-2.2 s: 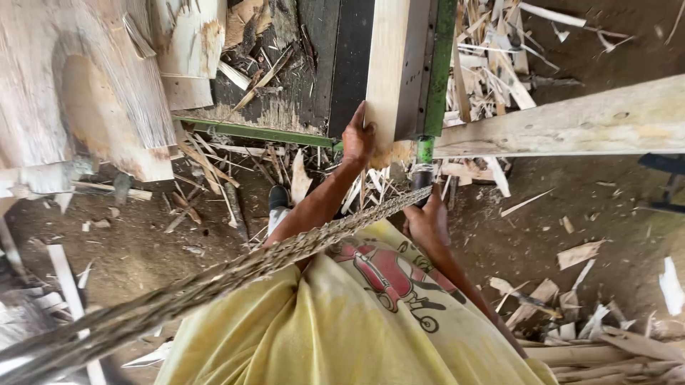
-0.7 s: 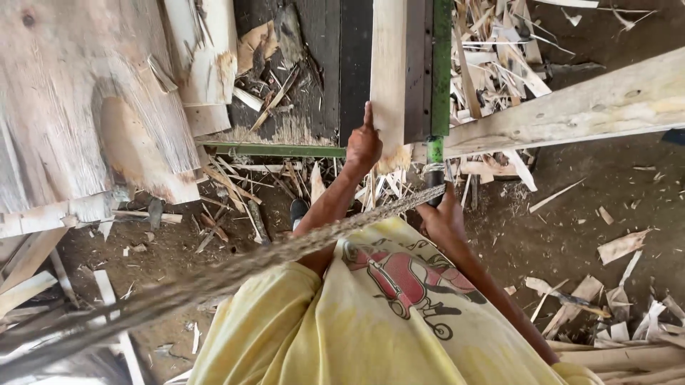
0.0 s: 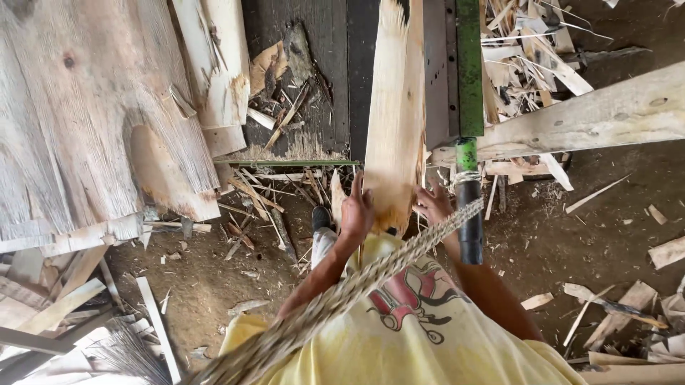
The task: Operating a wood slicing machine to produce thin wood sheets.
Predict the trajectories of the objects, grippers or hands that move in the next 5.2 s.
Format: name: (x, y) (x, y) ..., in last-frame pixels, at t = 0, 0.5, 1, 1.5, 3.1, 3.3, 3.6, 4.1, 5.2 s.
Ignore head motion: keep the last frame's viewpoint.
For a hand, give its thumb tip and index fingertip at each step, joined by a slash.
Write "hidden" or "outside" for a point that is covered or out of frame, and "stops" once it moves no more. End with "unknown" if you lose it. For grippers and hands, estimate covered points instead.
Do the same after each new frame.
long pale wood veneer sheet: (395, 112) (391, 126) (374, 127) (361, 145) (388, 154) (385, 144) (382, 147) (375, 152) (358, 165)
short curled veneer piece with notched brown end: hidden hidden hidden hidden (384, 58) (348, 63) (335, 63) (355, 63) (107, 59)
left hand: (368, 191)/(358, 173) (370, 209)/(369, 209) (329, 187)/(325, 195) (280, 212)/(273, 215) (368, 92)/(361, 100) (344, 97)/(340, 96) (342, 106)/(338, 103) (356, 92)/(351, 98) (301, 231)/(300, 230)
right hand: (418, 188)/(430, 179) (414, 202)/(413, 195) (379, 209)/(376, 204) (441, 130)/(441, 120) (436, 153)/(420, 142) (375, 165)/(392, 131) (363, 171)/(381, 134) (361, 171)/(379, 134) (391, 176)/(410, 144)

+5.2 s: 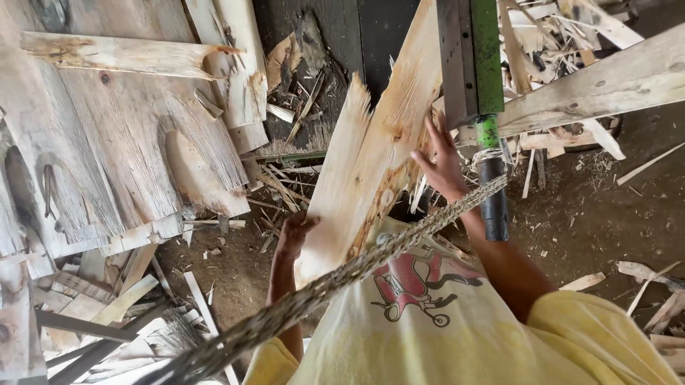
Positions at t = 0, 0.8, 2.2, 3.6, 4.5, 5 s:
green slicer blade lever with black handle: (479, 91) (479, 91) (479, 91) (472, 72) (452, 84) (466, 75)
long pale wood veneer sheet: (377, 144) (385, 87) (391, 74) (402, 55) (403, 78) (359, 75)
left hand: (325, 216)/(324, 215) (349, 166)/(339, 179) (372, 154)/(363, 136) (384, 112)/(378, 92) (382, 119)/(377, 102) (342, 134)/(324, 114)
right hand: (412, 152)/(430, 117) (426, 191)/(419, 177) (443, 171)/(445, 156) (466, 205)/(490, 162) (458, 205)/(482, 172) (463, 201)/(476, 174)

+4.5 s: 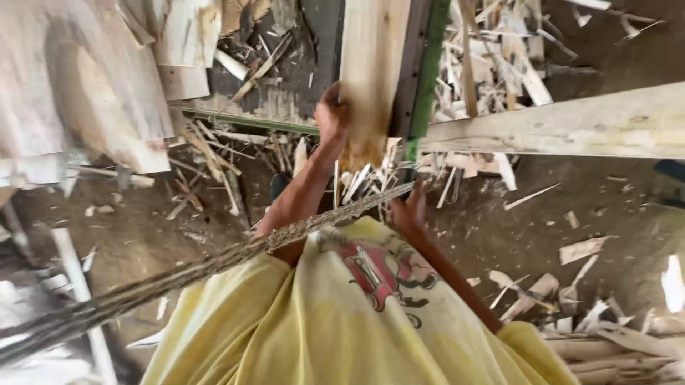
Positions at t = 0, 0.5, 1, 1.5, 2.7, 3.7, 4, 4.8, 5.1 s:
green slicer blade lever with black handle: (417, 91) (435, 84) (433, 77) (440, 84) (441, 97) (442, 88) (440, 92) (435, 106) (413, 104)
long pale wood veneer sheet: (371, 70) (330, 52) (328, 35) (360, 37) (372, 78) (384, 55) (386, 53) (387, 77) (382, 84)
left hand: (341, 106)/(339, 87) (298, 109)/(283, 82) (336, 126)/(321, 94) (319, 99)/(327, 76) (343, 139)/(337, 111) (355, 107)/(352, 70) (361, 96)/(359, 60) (360, 89)/(367, 55) (368, 87)/(369, 51)
right hand: (396, 207)/(423, 181) (405, 205)/(421, 182) (401, 200)/(420, 179) (409, 202)/(423, 180) (409, 203)/(426, 173) (408, 198)/(433, 169) (405, 200)/(439, 167) (413, 203)/(433, 174) (393, 188)/(410, 169)

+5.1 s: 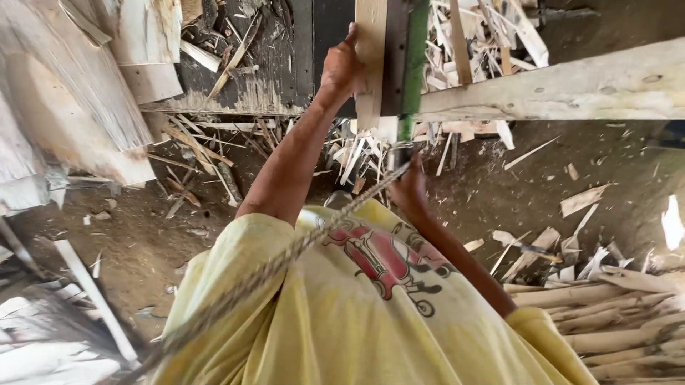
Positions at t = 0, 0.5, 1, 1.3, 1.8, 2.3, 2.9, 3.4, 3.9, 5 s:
green slicer blade lever with black handle: (406, 80) (423, 91) (435, 51) stops
long pale wood veneer sheet: (369, 59) (335, 67) (324, 24) (312, 16) outside outside outside outside outside outside
pale narrow veneer strip: hidden hidden (376, 83) (369, 79) hidden hidden (440, 15) outside outside outside
left hand: (355, 64)/(352, 24) (329, 79)/(324, 45) (364, 81)/(324, 49) (357, 81)/(324, 49) (366, 70)/(325, 38) (371, 69)/(326, 37) (335, 80)/(304, 57) (231, 110)/(178, 88) (325, 79)/(310, 55) (352, 68)/(331, 42)
right hand: (392, 172)/(408, 149) (413, 179)/(418, 157) (387, 144)/(390, 139) (370, 147)/(385, 143) (373, 114)/(385, 102) (372, 93)/(380, 82) (432, 135)/(438, 121) (504, 79)/(501, 62) (491, 30)/(494, 15) (399, 3)/(398, 3)

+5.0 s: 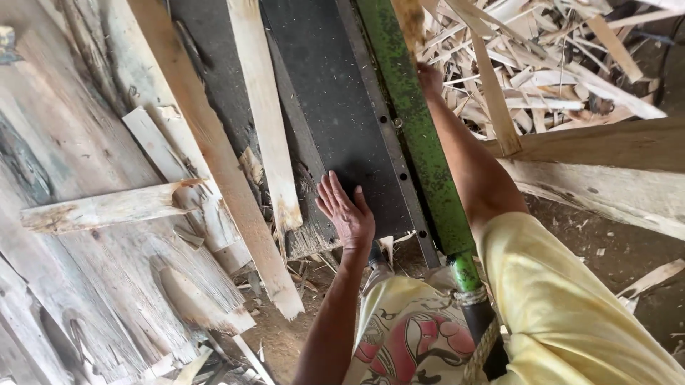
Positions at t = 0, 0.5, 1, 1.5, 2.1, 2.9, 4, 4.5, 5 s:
green slicer blade lever with black handle: (426, 166) (426, 166) (426, 166) (426, 166) (437, 192) (420, 195) (430, 206) (415, 184) (415, 213)
pale narrow veneer strip: (264, 107) (264, 107) (272, 116) (302, 156) (314, 171) (315, 158) (311, 144) (270, 150) (285, 149)
ragged brown-edged veneer offcut: (410, 24) outside (294, 118) (156, 207) stops
left hand: (358, 187)/(329, 173) (348, 184)/(320, 171) (289, 197)/(255, 194) (268, 257)/(269, 245) (309, 207)/(271, 164) (300, 165)/(297, 166) (297, 145)/(287, 133) (248, 141)/(247, 135) (268, 181)/(248, 179)
right hand: (412, 67)/(411, 65) (458, 8)/(474, 27) (198, 142)/(215, 143) (458, 282)/(472, 230) (440, 302)/(457, 249) (440, 307)/(455, 254) (453, 308)/(465, 257) (440, 288)/(459, 243) (447, 308)/(455, 256)

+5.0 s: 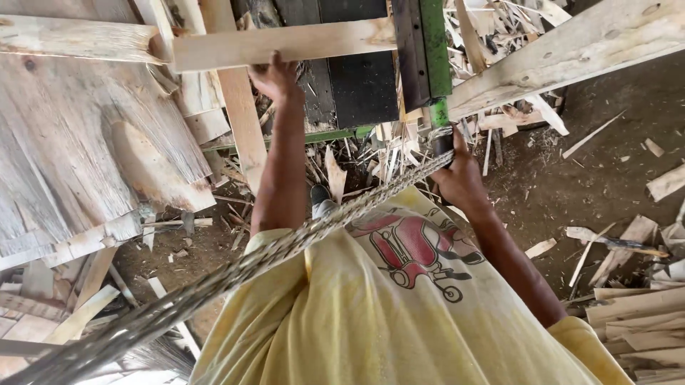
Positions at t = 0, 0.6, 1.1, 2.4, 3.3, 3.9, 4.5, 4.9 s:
green slicer blade lever with black handle: (429, 75) (419, 72) (437, 64) (426, 60) (426, 60) (426, 60) (467, 61) (405, 83)
long pale wood veneer sheet: (238, 91) (238, 91) (238, 91) (227, 77) (268, 61) (197, 79) (220, 56) (218, 74)
pale narrow veneer strip: (284, 44) (301, 40) (291, 90) hidden hidden hidden hidden hidden
left hand: (274, 52)/(249, 50) (303, 49)/(279, 53) (273, 96)/(255, 99) (197, 176)/(201, 166) (276, 86)/(277, 65) (245, 78)/(252, 69) (249, 47)/(244, 50) (251, 59)/(253, 59)
right hand: (437, 169)/(452, 122) (419, 162)/(431, 138) (475, 147)/(447, 139) (255, 160)/(249, 121) (320, 184)/(318, 147) (456, 113)/(455, 103) (469, 159)/(470, 123) (440, 167)/(447, 136)

